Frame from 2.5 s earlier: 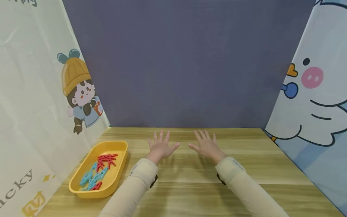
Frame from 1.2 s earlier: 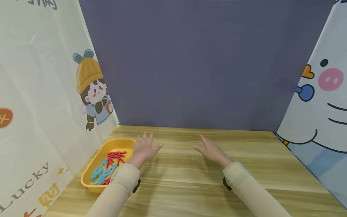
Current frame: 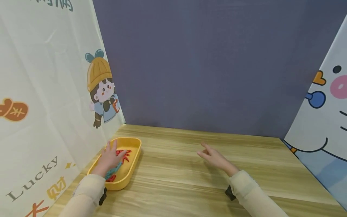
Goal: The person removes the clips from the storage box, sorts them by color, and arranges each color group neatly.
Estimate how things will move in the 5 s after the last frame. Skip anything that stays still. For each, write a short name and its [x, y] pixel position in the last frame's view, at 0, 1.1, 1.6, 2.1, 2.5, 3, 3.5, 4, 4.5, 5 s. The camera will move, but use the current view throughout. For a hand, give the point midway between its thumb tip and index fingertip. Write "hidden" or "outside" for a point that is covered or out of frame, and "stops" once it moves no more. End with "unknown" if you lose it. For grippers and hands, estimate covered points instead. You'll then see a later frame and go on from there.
yellow plastic storage box: [118, 164] hidden hidden [132, 164] [138, 164] [143, 165] [150, 166] [156, 167] [162, 168] [164, 170]
right hand: [202, 148] [198, 157] [197, 157] [194, 156] [192, 156] [190, 156] [188, 156] [186, 156] [184, 157] [178, 159]

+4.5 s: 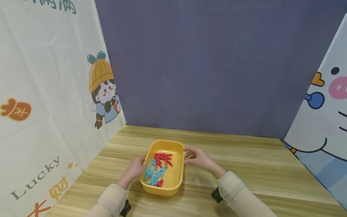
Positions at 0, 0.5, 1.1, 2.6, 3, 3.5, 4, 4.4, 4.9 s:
red plastic clip: [159, 183] [159, 183] [159, 183] [161, 182] [159, 179] [161, 170] [173, 159] [181, 152] [191, 151]
right hand: [185, 157] [178, 159] [170, 166] [161, 186] [159, 183] [162, 171] [174, 157] [182, 151] [192, 150]

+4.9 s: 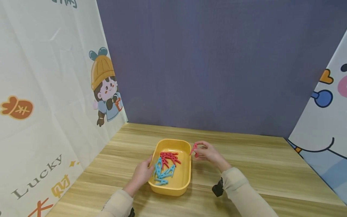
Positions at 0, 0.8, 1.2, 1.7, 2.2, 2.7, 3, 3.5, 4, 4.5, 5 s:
red plastic clip: [195, 149] [201, 155] [200, 160] [200, 163] stops
right hand: [196, 148] [202, 154] [201, 159] [201, 163] [201, 162] [203, 154] [199, 148] [184, 146] [169, 147] [164, 149] [162, 160]

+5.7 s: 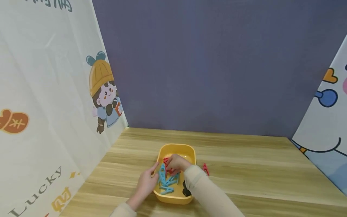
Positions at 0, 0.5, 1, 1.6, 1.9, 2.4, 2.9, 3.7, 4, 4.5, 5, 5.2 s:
red plastic clip: [169, 169] [166, 169] [166, 166] [173, 153] [183, 147] [198, 144] [208, 147] [215, 154] [216, 158] [217, 164] [217, 167] [216, 168]
right hand: [167, 170] [167, 172] [167, 168] [174, 153] [183, 146] [198, 142] [208, 145] [215, 153] [217, 157] [217, 162] [216, 165] [215, 167]

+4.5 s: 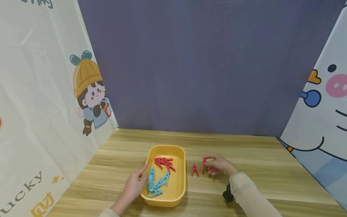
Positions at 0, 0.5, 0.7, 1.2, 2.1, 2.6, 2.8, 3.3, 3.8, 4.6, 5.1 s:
right hand: [206, 162] [205, 166] [205, 167] [204, 168] [202, 157] [191, 152] [186, 152] [170, 156] [167, 161] [166, 165] [166, 167]

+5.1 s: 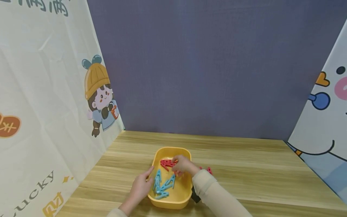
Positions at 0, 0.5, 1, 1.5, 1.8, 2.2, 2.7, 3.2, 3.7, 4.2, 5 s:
red plastic clip: [177, 172] [177, 173] [177, 174] [176, 174] [177, 173] [177, 172] [176, 171] [176, 170] [179, 168] [183, 165] [193, 162]
right hand: [173, 169] [173, 171] [172, 174] [171, 174] [171, 173] [171, 171] [173, 168] [173, 166] [177, 163] [183, 161] [191, 159]

